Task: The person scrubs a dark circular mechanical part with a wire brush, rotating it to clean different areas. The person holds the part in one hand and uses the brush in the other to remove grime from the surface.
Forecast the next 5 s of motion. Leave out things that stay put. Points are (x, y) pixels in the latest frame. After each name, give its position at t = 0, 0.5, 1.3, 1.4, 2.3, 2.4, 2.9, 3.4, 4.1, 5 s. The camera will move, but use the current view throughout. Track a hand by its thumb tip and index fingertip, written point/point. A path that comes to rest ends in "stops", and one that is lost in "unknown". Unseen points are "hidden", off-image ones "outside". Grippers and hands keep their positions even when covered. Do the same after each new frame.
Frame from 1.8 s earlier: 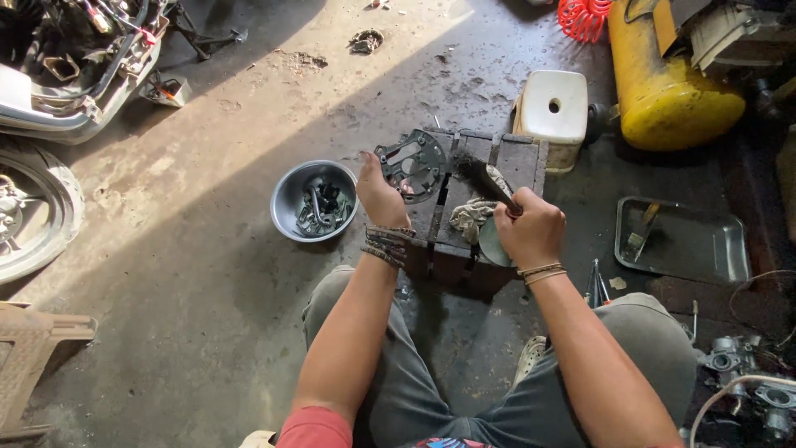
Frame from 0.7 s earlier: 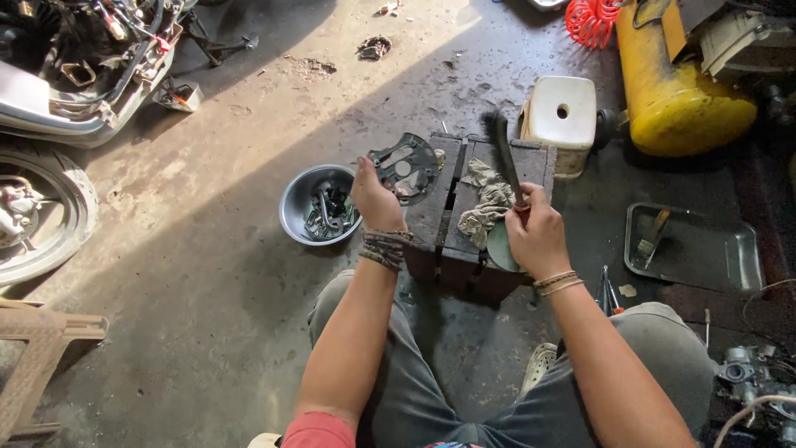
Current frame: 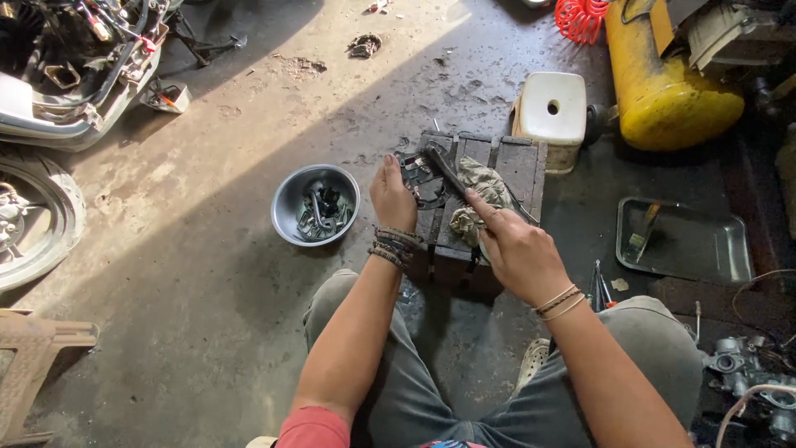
dark circular slotted metal plate: (423, 173) (376, 161) (409, 172) (383, 164) (385, 160) (394, 161) (370, 161) (370, 162) (408, 167) (364, 159)
black wire brush: (454, 180) (454, 192) (440, 180) (447, 190) (480, 163) (478, 160) (458, 183) (455, 205) (461, 187) (462, 184)
left hand: (388, 156)/(397, 155) (333, 155)/(335, 150) (374, 157)/(376, 152) (342, 149)/(346, 147) (331, 158)/(346, 155) (346, 155)/(354, 155) (321, 159)/(331, 152) (316, 163)/(337, 155) (377, 158)/(381, 154) (318, 156)/(348, 154)
right hand: (485, 235)/(468, 193) (491, 244)/(473, 207) (476, 230)/(457, 196) (480, 234)/(461, 200) (503, 221)/(497, 185) (499, 220)/(495, 183) (497, 231)/(476, 203) (498, 240)/(469, 218) (489, 235)/(478, 205) (495, 234)/(480, 202)

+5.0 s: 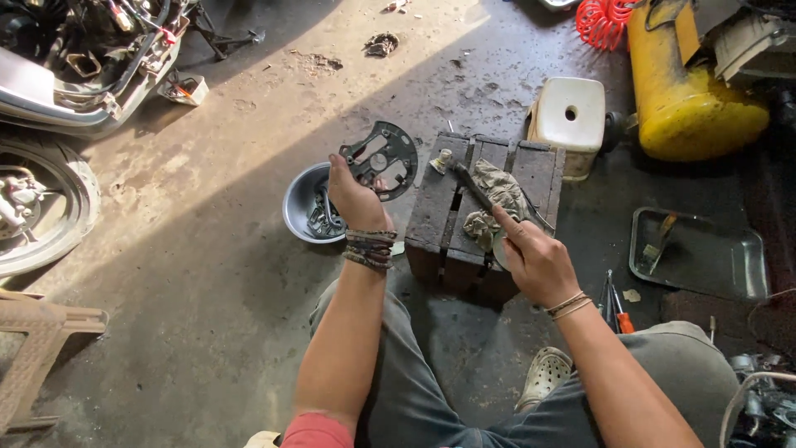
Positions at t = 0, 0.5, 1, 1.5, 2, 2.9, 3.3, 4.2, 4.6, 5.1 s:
dark circular slotted metal plate: (379, 161) (440, 182) (431, 175) (410, 172) (376, 159) (422, 176) (377, 160) (427, 181) (418, 168) (386, 162)
black wire brush: (476, 190) (469, 172) (485, 171) (479, 175) (474, 180) (453, 192) (467, 184) (455, 186) (468, 177) (485, 178)
left hand: (334, 156)/(363, 155) (406, 166)/(424, 167) (395, 159)/(410, 162) (375, 157)/(385, 160) (331, 156)/(361, 157) (376, 155)/(399, 164) (332, 153)/(361, 159) (393, 164)/(406, 164) (381, 153)/(390, 153) (337, 147)/(366, 157)
right hand: (508, 242)/(494, 209) (490, 231)/(486, 196) (499, 225)/(499, 190) (501, 230)/(495, 196) (498, 233)/(489, 200) (479, 233)/(467, 204) (492, 234)/(481, 203) (481, 235)/(470, 204) (488, 233)/(485, 200) (503, 230)/(499, 196)

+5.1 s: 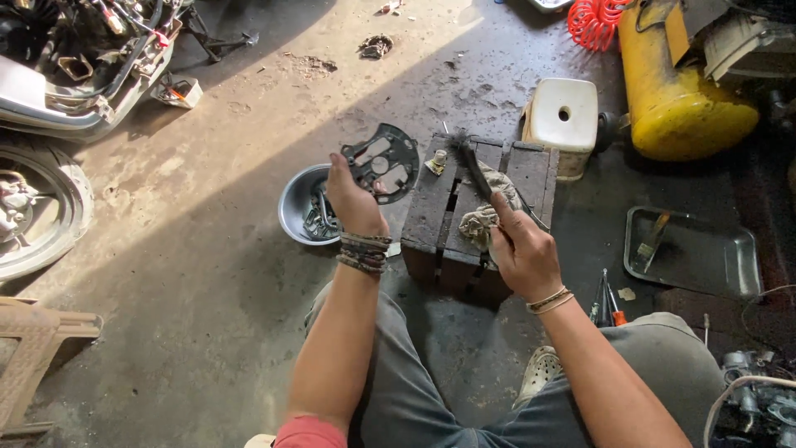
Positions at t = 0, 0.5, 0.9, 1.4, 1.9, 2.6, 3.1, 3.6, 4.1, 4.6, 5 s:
dark circular slotted metal plate: (381, 163) (381, 162) (401, 172) (356, 158) (354, 159) (430, 176) (428, 179) (431, 182) (437, 186) (409, 172) (375, 166)
black wire brush: (479, 177) (458, 202) (447, 186) (458, 196) (460, 202) (476, 172) (464, 176) (455, 181) (455, 181) (467, 181) (471, 184)
left hand: (331, 148)/(361, 158) (333, 150)/(357, 145) (358, 160)/(382, 164) (305, 151)/(343, 156) (297, 154)/(333, 155) (394, 167)/(407, 165) (393, 168)/(408, 170) (402, 163)/(411, 161) (415, 166)/(420, 173) (375, 160)/(382, 161) (325, 160)/(343, 160)
right hand: (498, 229)/(494, 195) (493, 245)/(478, 215) (480, 237)/(468, 204) (493, 242)/(478, 208) (499, 246)/(481, 213) (496, 225)/(494, 188) (493, 230)/(483, 194) (482, 231)/(471, 199) (480, 231)/(470, 198) (495, 234)/(486, 197) (501, 236)/(488, 205)

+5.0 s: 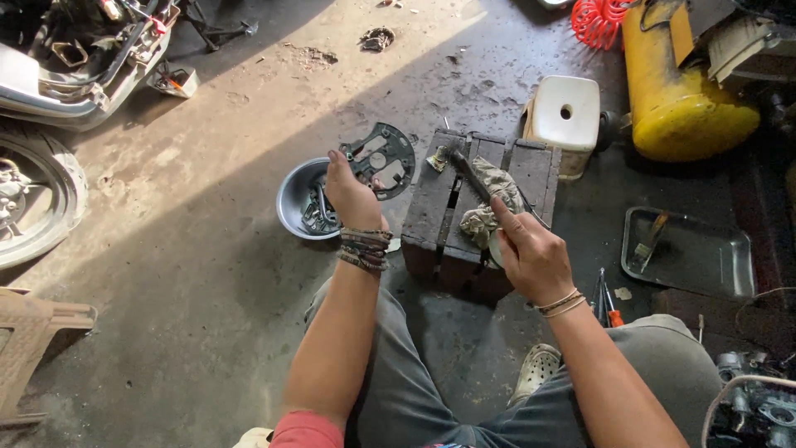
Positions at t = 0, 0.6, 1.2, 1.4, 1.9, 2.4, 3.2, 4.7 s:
dark circular slotted metal plate: (378, 161) (388, 160) (373, 155) (410, 163) (378, 159) (368, 159) (397, 163) (431, 180)
black wire brush: (475, 182) (478, 177) (464, 182) (468, 170) (459, 180) (457, 184) (458, 182) (477, 197)
left hand: (328, 154)/(346, 154) (347, 154)/(358, 150) (329, 152)/(343, 146) (368, 157)/(383, 156) (329, 156)/(350, 149) (318, 159)/(334, 157) (352, 156)/(377, 157) (394, 157)/(417, 167)
right hand: (504, 234)/(492, 203) (504, 231)/(496, 198) (488, 228)/(477, 196) (490, 219)/(479, 188) (488, 227)/(474, 200) (492, 228)/(471, 204) (485, 228)/(466, 202) (501, 229)/(495, 231)

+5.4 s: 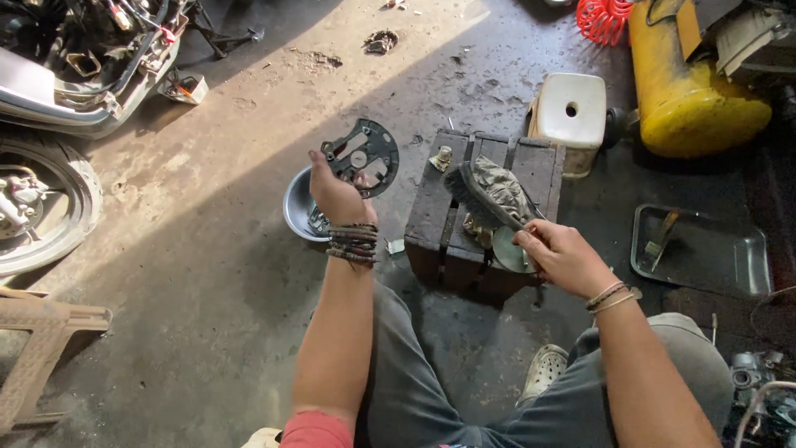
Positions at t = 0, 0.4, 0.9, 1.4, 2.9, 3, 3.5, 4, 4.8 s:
dark circular slotted metal plate: (361, 159) (402, 171) (423, 173) (416, 171) (397, 163) (403, 166) (399, 170) (409, 171) (404, 162)
black wire brush: (488, 207) (480, 195) (493, 176) (480, 186) (492, 190) (483, 191) (475, 198) (494, 185) (494, 189)
left hand: (312, 149)/(342, 148) (357, 150)/(380, 153) (382, 156)/(404, 169) (378, 157)/(386, 155) (338, 156)/(361, 151) (350, 158)/(372, 157) (353, 153)/(361, 156) (372, 154)/(370, 153) (359, 151)/(360, 150)
right hand: (523, 232)/(526, 252) (506, 219)/(516, 241) (507, 209)/(520, 214) (498, 217)/(520, 217) (505, 216)/(525, 227) (498, 216)/(517, 224) (488, 222)/(505, 226) (507, 213)/(525, 223) (509, 216)/(531, 224)

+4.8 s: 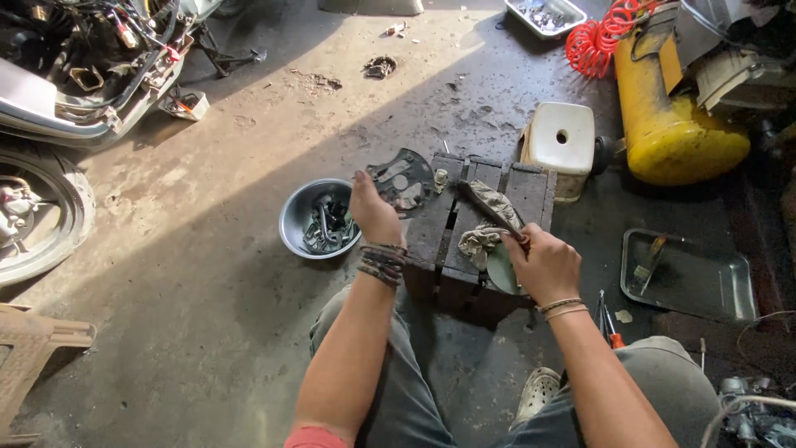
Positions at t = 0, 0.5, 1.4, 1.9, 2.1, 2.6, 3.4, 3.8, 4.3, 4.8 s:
dark circular slotted metal plate: (402, 183) (399, 181) (423, 196) (432, 206) (394, 185) (397, 186) (429, 200) (383, 183) (391, 188) (411, 192)
black wire brush: (489, 212) (485, 221) (473, 218) (476, 219) (486, 213) (488, 214) (472, 211) (481, 213) (470, 226) (467, 223)
left hand: (358, 171)/(359, 171) (354, 171)/(359, 172) (390, 181)/(388, 177) (410, 182)/(415, 180) (355, 175)/(355, 174) (354, 173)/(355, 170) (399, 178)/(404, 179) (336, 174)/(355, 170) (357, 176)/(367, 171) (380, 178)/(385, 176)
right hand: (503, 238)/(524, 246) (501, 243)/(522, 251) (485, 240)/(504, 249) (485, 243)/(505, 250) (501, 238)/(523, 246) (501, 238)/(524, 244) (485, 237)/(503, 247) (493, 235)/(510, 246) (490, 249)/(509, 256) (479, 247)/(499, 253)

